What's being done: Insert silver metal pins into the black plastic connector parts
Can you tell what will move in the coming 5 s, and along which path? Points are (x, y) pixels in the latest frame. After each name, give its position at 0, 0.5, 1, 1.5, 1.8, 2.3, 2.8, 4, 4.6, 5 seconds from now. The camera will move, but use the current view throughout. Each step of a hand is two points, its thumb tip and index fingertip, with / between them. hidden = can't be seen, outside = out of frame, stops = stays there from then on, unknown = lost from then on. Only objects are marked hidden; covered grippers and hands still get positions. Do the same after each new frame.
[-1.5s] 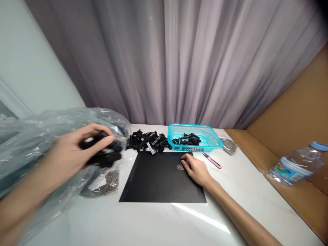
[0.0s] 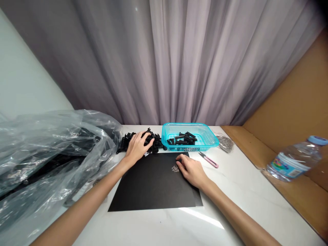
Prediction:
small clear bag of metal pins with white label: (85, 191) (85, 191) (92, 190) (87, 195) (96, 204) (114, 196) (115, 197) (108, 203) (107, 199) (107, 198)
left hand: (153, 139)/(151, 135) (147, 144)/(145, 139) (111, 179)/(107, 175) (99, 177)/(103, 174) (108, 184)/(112, 183) (146, 175)/(138, 174) (137, 166)/(134, 177) (138, 166)/(137, 173) (137, 164)/(133, 173) (134, 165)/(132, 173)
right hand: (179, 162)/(177, 162) (179, 162)/(177, 162) (179, 163)/(178, 163) (179, 164)/(178, 163) (180, 164)/(179, 163) (180, 161)/(184, 162) (172, 173)/(171, 174) (135, 196)/(139, 184) (124, 192)/(128, 188) (126, 182)/(129, 181)

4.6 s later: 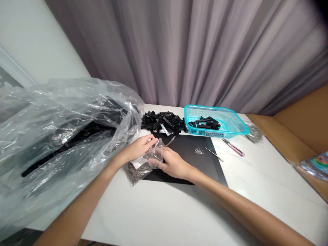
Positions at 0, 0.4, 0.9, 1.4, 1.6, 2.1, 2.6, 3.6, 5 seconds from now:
small clear bag of metal pins with white label: (142, 165) (142, 163) (145, 163) (144, 162) (144, 163) (140, 164) (145, 156) (147, 154) (149, 154)
left hand: (159, 139)/(154, 146) (156, 139)/(153, 146) (156, 140)/(154, 146) (155, 138)/(150, 150) (151, 161)/(152, 156) (155, 158)/(150, 158) (160, 156)/(149, 153) (164, 157)/(153, 146) (163, 156)/(151, 148)
right hand: (149, 161)/(151, 158) (151, 153)/(152, 153) (156, 149)/(159, 151) (159, 147)/(159, 148) (159, 147)/(159, 150) (160, 155)/(159, 153) (158, 153)/(160, 150) (160, 153)/(160, 147) (161, 149)/(160, 148)

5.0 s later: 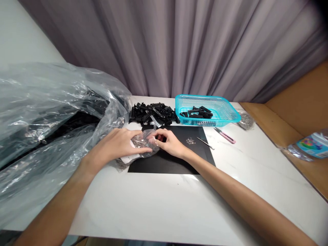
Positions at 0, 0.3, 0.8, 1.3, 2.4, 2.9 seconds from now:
left hand: (150, 149)/(139, 142) (151, 149)/(138, 142) (150, 150)/(140, 140) (147, 149)/(138, 142) (144, 148)/(137, 137) (143, 147)/(138, 135)
right hand: (149, 143)/(148, 141) (150, 143)/(150, 143) (150, 150)/(147, 142) (149, 146)/(149, 143) (150, 138)/(151, 141) (152, 136)/(151, 138)

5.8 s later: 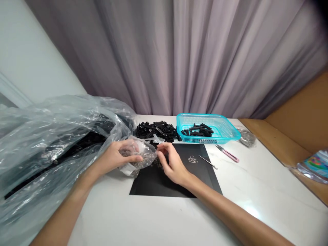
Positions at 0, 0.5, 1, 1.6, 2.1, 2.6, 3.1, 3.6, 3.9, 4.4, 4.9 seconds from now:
small clear bag of metal pins with white label: (136, 156) (135, 159) (137, 162) (139, 162) (139, 163) (139, 163) (140, 163) (140, 162) (137, 159) stops
left hand: (142, 158)/(136, 153) (144, 157)/(138, 154) (147, 162)/(138, 159) (150, 161)/(137, 159) (151, 163)/(139, 160) (151, 161)/(139, 160) (154, 164)/(141, 163) (151, 160)/(139, 158) (149, 157)/(136, 157) (144, 150)/(138, 153) (144, 151)/(138, 153)
right hand: (160, 155)/(157, 149) (151, 166)/(146, 160) (151, 162)/(149, 163) (154, 161)/(155, 161) (150, 170)/(150, 164) (156, 161)/(155, 161) (150, 173)/(152, 169) (156, 159)/(154, 161) (156, 159)/(152, 161) (161, 154)/(155, 154) (163, 153)/(161, 156)

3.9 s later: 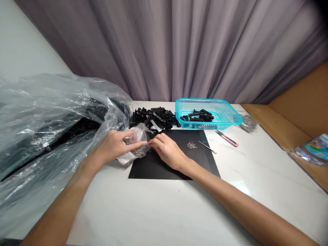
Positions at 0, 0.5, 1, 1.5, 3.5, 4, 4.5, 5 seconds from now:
small clear bag of metal pins with white label: (132, 146) (133, 144) (133, 144) (137, 147) (127, 149) (118, 158) (109, 168) (106, 169)
left hand: (145, 143)/(131, 143) (139, 136)/(133, 140) (139, 137)/(133, 140) (145, 142)/(138, 142) (131, 140)/(130, 139) unknown
right hand: (152, 145)/(148, 147) (157, 140)/(150, 140) (159, 138)/(157, 141) (158, 144)/(148, 149) (154, 142)/(153, 146) (155, 141)/(155, 147) (160, 133)/(158, 142) (156, 135)/(154, 145)

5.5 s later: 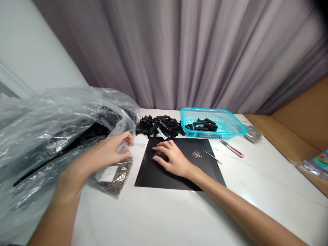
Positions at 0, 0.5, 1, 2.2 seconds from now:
small clear bag of metal pins with white label: (114, 174) (112, 167) stops
left hand: (128, 151)/(131, 148) (160, 160)/(162, 143) (169, 164)/(170, 149) (168, 161)/(170, 144)
right hand: (155, 158)/(152, 151) (166, 143)/(162, 146) (247, 131)/(242, 130) (247, 136)/(267, 128)

